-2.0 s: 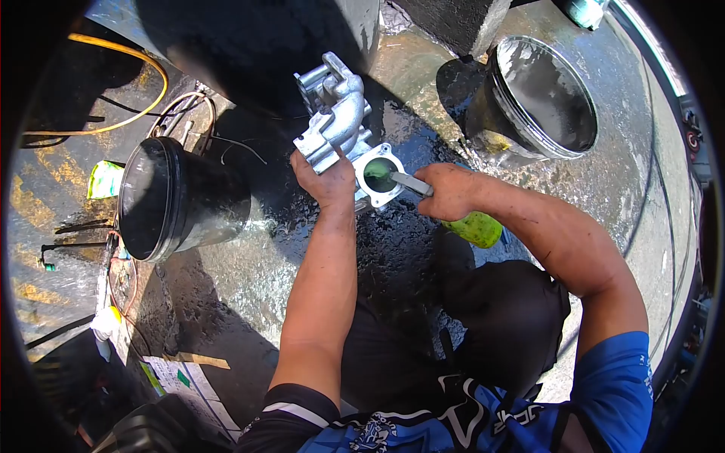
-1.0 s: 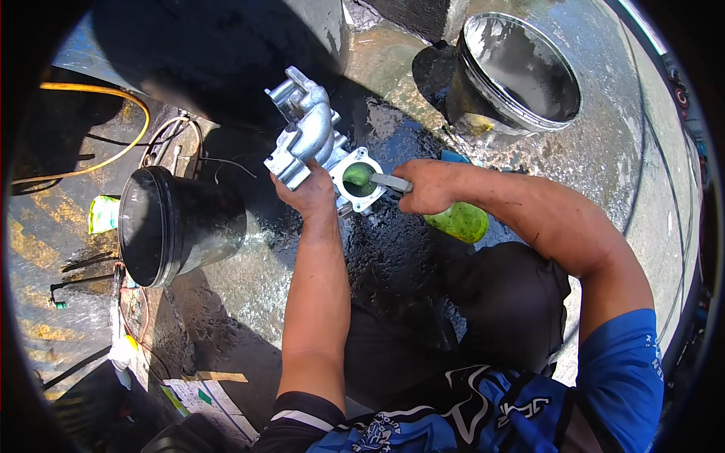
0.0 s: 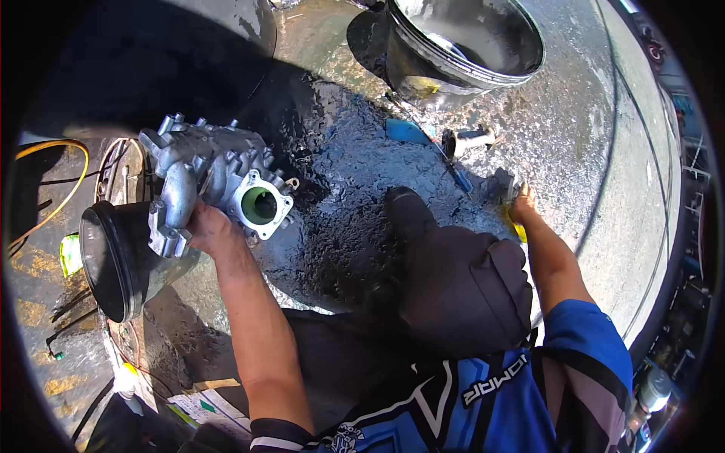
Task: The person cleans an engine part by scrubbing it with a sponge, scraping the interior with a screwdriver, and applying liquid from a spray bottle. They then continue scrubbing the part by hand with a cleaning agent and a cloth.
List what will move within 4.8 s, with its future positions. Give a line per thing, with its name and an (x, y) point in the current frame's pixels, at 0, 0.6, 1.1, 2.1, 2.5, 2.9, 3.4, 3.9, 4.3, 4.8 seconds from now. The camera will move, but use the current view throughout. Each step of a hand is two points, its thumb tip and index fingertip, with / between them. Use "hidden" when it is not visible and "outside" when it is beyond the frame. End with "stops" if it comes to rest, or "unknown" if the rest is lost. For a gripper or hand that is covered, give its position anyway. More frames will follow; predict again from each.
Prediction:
long blue-handled screwdriver with brush tip: (437, 149) (442, 150) (386, 158) (292, 214) (292, 215) (285, 212) (288, 218) (281, 210) (295, 215) (292, 225)
left hand: (191, 185)/(171, 183) (193, 183)/(174, 189) (194, 185)/(180, 179) (204, 191)/(187, 197) (210, 187)/(188, 187) (202, 183)/(179, 178) (205, 189)/(183, 189) stops
right hand: (509, 203)/(520, 176) (469, 184)/(467, 166) (471, 199)/(454, 154) (315, 247)/(317, 235) (313, 246)/(307, 232) (312, 237)/(314, 226) (310, 244)/(307, 231) (308, 244)/(303, 231) (307, 244)/(293, 231) (308, 243)/(295, 226)

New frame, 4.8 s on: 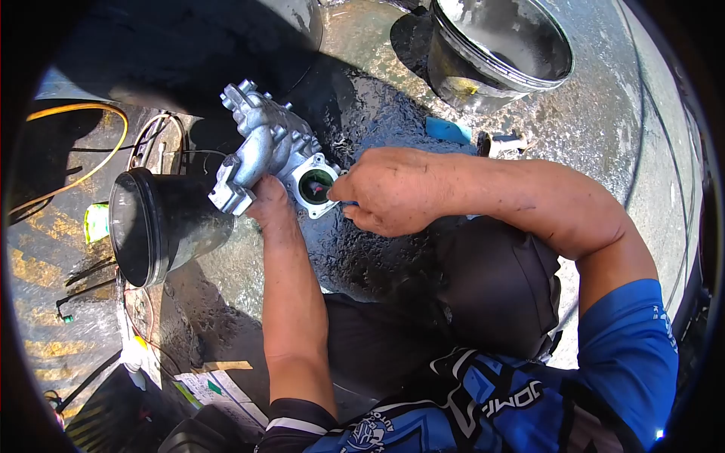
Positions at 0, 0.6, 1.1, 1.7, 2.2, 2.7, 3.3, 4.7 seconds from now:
silver engine intake manifold: (272, 147) (272, 147) (275, 145) (273, 148) (278, 140) (283, 125) (277, 132) (273, 132)
long blue-handled screwdriver with brush tip: (338, 199) (336, 190) (343, 197) (340, 199) (329, 198) (311, 204) (318, 229) (313, 219)
left hand: (259, 154)/(238, 157) (257, 152)/(241, 155) (261, 154)/(243, 156) (265, 151)/(247, 152) (263, 152)/(253, 144) (276, 150)/(259, 145) (271, 159)/(257, 154) (273, 158)/(251, 155)
right hand: (359, 207)/(346, 192) (364, 211)/(358, 202) (363, 210)/(344, 194) (363, 213)/(343, 195) (366, 226)/(356, 210) (344, 221)/(335, 212) (335, 255)/(324, 244) (336, 248)/(326, 236)

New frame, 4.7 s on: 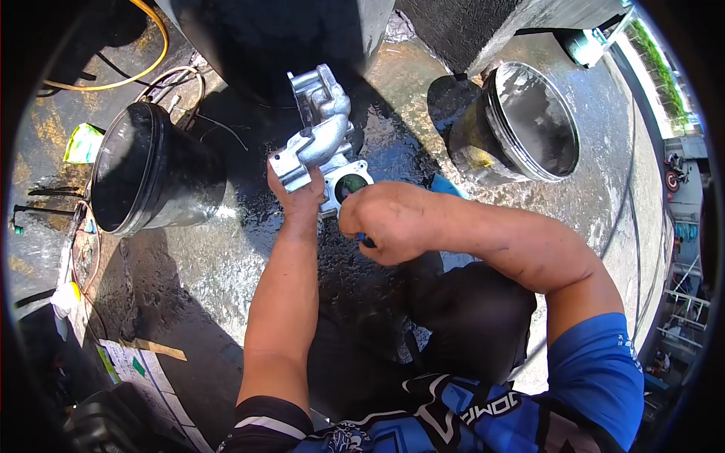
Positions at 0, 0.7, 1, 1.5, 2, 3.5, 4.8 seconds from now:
silver engine intake manifold: (324, 134) (305, 141) (309, 145) (317, 144) (328, 146) (312, 139) (301, 145)
long blue-handled screwdriver with brush tip: (359, 229) (372, 197) (384, 197) (366, 188) (530, 175) (346, 235) (360, 211)
left hand: (313, 158)/(294, 145) (294, 147)/(282, 139) (299, 153)/(286, 149) (314, 155)/(287, 146) (313, 157)/(307, 146) (297, 142)/(284, 139) (286, 148)/(269, 148)
right hand: (371, 261)/(367, 248) (375, 203)/(371, 195) (384, 198)/(378, 193) (382, 205)/(374, 200) (626, 181)/(609, 166) (357, 252)/(344, 236) (378, 221)/(371, 214)

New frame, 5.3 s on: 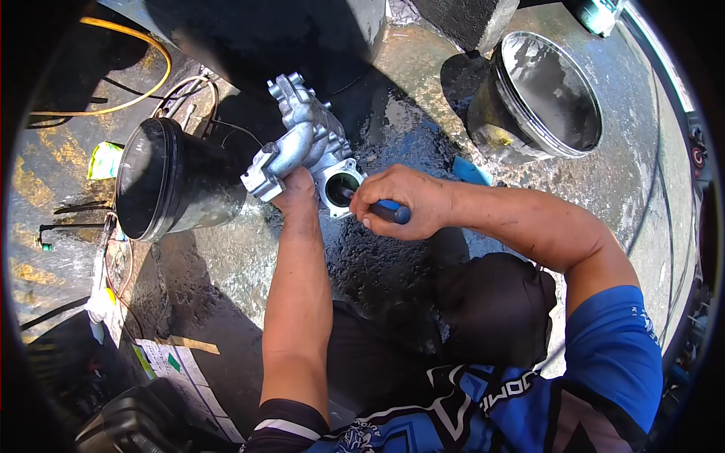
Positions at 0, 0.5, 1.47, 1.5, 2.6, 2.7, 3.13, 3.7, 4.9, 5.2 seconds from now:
silver engine intake manifold: (306, 140) (323, 138) (277, 179) (277, 180) (285, 201) (288, 198) (293, 197) (334, 182) (345, 161) (343, 155)
spray bottle of yellow-green liquid: hidden hidden hidden hidden hidden hidden (530, 299) (530, 299) (501, 217) (418, 155)
long blue-handled screwdriver with brush tip: (367, 203) (375, 210) (537, 217) (538, 217) (534, 211) stops
left hand: (288, 144)/(276, 147) (308, 147)/(302, 143) (236, 200)/(243, 192) (238, 204)/(245, 195) (264, 246)/(283, 232) (261, 242)/(278, 231) (275, 234)/(284, 231) (285, 205)/(281, 199) (304, 145)/(292, 141) (317, 151)/(293, 133)
right hand: (366, 217)/(363, 212) (379, 228)/(376, 224) (542, 227)/(544, 221) (542, 227)/(544, 222) (463, 180)/(452, 151) (467, 181)/(461, 150) (529, 238)/(544, 221) (543, 280)/(567, 276) (485, 191)/(464, 171) (380, 135)/(373, 126)

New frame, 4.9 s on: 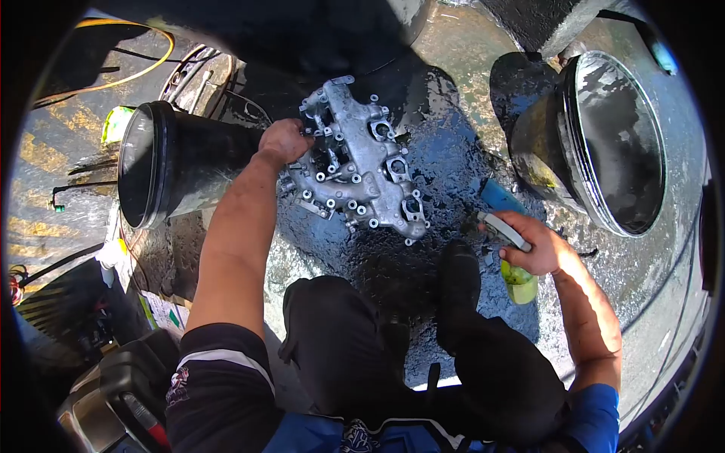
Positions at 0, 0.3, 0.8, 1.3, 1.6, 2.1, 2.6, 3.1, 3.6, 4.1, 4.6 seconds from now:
silver engine intake manifold: (357, 164) (353, 159) (350, 164) (350, 163) (345, 160) (339, 153) (339, 153) (343, 156) (342, 160) (344, 160) (355, 163)
spray bottle of yellow-green liquid: (518, 273) (443, 175) (407, 158) (441, 214) (421, 241) (372, 211) (382, 234) (439, 245) (408, 256) (398, 258) (462, 227)
left hand: (310, 142)/(299, 133) (323, 152)/(298, 127) (315, 157)/(291, 133) (320, 153)/(298, 129) (278, 137)/(264, 139) (280, 170)/(297, 171) (281, 171)/(297, 173) (288, 167)/(294, 172) (286, 168)/(303, 170) (289, 170)/(315, 171) (285, 154)/(275, 169)
right hand: (505, 254)/(488, 222) (395, 151)/(392, 134) (359, 130)/(364, 113) (390, 195)/(390, 183) (367, 232)/(368, 219) (315, 197)/(322, 180) (325, 226)/(331, 213) (386, 252)/(379, 234) (358, 256)/(356, 236) (350, 248)/(354, 231) (423, 210)/(422, 196)

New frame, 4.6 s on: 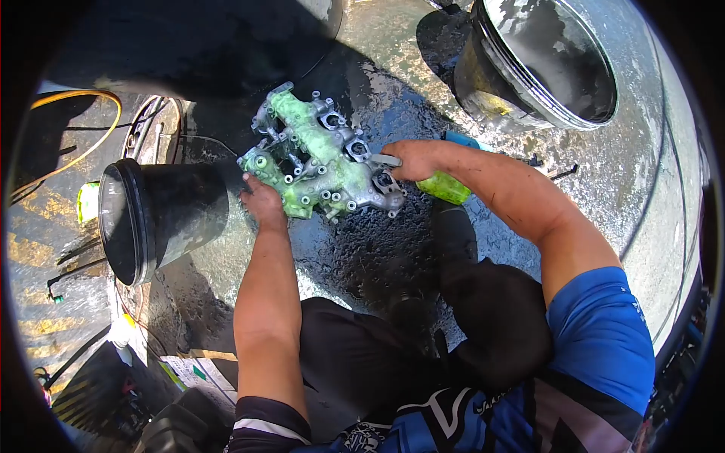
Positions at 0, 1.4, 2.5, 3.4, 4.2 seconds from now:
silver engine intake manifold: (317, 159) (310, 164) (312, 166) (319, 162) (319, 182)
spray bottle of yellow-green liquid: (437, 183) (374, 136) (449, 212) (538, 264) hidden
left hand: (249, 170)/(245, 189) (278, 181)/(278, 186) (285, 178)/(252, 203) (336, 156)/(281, 156) (332, 204)/(294, 162)
right hand: (392, 176)/(387, 164) (326, 120)/(325, 108) (414, 221)/(402, 211) (526, 252)/(529, 234) (466, 142)/(451, 121)

